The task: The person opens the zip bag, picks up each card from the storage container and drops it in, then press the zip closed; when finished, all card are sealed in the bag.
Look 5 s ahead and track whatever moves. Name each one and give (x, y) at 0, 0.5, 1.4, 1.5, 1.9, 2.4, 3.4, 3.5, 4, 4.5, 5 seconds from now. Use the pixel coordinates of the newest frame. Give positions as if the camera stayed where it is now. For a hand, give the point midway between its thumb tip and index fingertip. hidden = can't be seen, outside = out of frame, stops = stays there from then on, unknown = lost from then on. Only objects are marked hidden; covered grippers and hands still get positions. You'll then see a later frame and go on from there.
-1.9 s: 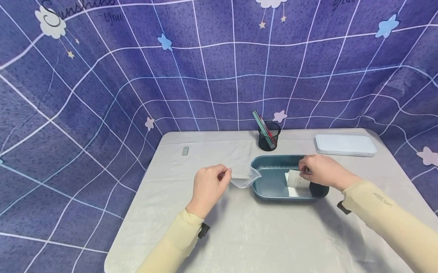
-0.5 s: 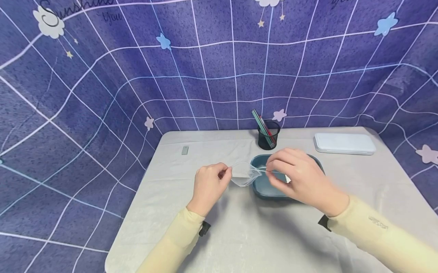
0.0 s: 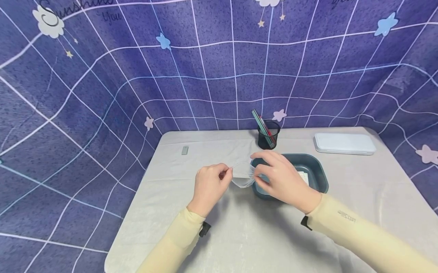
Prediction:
right hand: (251, 176) (243, 175) (240, 177) (241, 177) (242, 175) (263, 165) (290, 178) (290, 179) (292, 181) (291, 178) (291, 175)

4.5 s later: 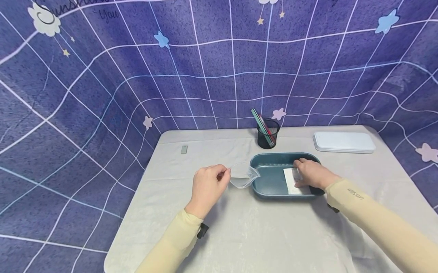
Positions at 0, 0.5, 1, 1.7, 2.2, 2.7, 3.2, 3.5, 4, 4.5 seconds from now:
small white paper card: (295, 181) (295, 180) (293, 178) (296, 178) (297, 178) (284, 165) (267, 166) (258, 176) (241, 176) (239, 177)
right hand: (291, 177) (291, 174) (291, 173) (296, 172) (297, 172) (287, 165) (271, 165) (261, 173) (251, 177) (243, 175)

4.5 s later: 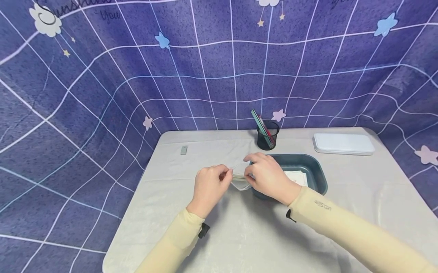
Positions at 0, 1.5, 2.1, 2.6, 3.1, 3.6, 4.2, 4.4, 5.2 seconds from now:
right hand: (242, 176) (260, 166) (286, 164) (288, 174) (288, 180) (288, 178) (294, 167) (295, 167) (294, 171)

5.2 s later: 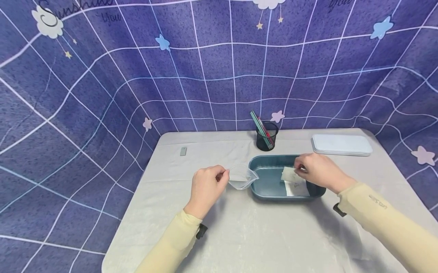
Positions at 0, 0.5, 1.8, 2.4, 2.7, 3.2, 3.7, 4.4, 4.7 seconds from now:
small white paper card: (292, 175) (284, 167) (243, 177) (238, 178) (237, 177) (237, 177) hidden hidden hidden
right hand: (292, 171) (289, 166) (253, 180) (244, 179) (240, 178) (240, 178) (241, 180) (258, 170) (270, 166)

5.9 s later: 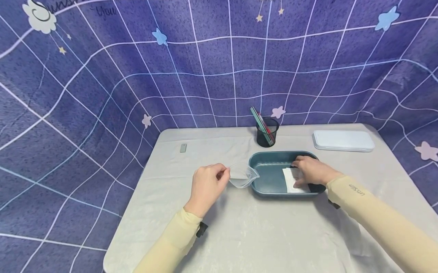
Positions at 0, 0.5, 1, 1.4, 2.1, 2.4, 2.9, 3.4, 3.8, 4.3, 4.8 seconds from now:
small white paper card: (295, 180) (294, 180) (295, 179) (297, 176) (298, 174) (296, 172) (288, 168) (272, 166) (261, 168) (245, 173) (239, 175)
right hand: (288, 176) (289, 177) (290, 174) (293, 167) (296, 167) (295, 167) (290, 165) (279, 165) (265, 170) (253, 173) (244, 177)

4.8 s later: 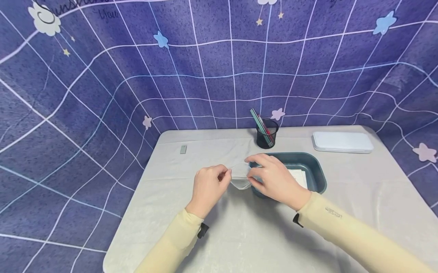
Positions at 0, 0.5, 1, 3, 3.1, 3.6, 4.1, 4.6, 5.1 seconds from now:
right hand: (244, 179) (242, 175) (243, 177) (289, 169) (289, 171) (287, 176) (287, 176) (289, 171) (291, 167)

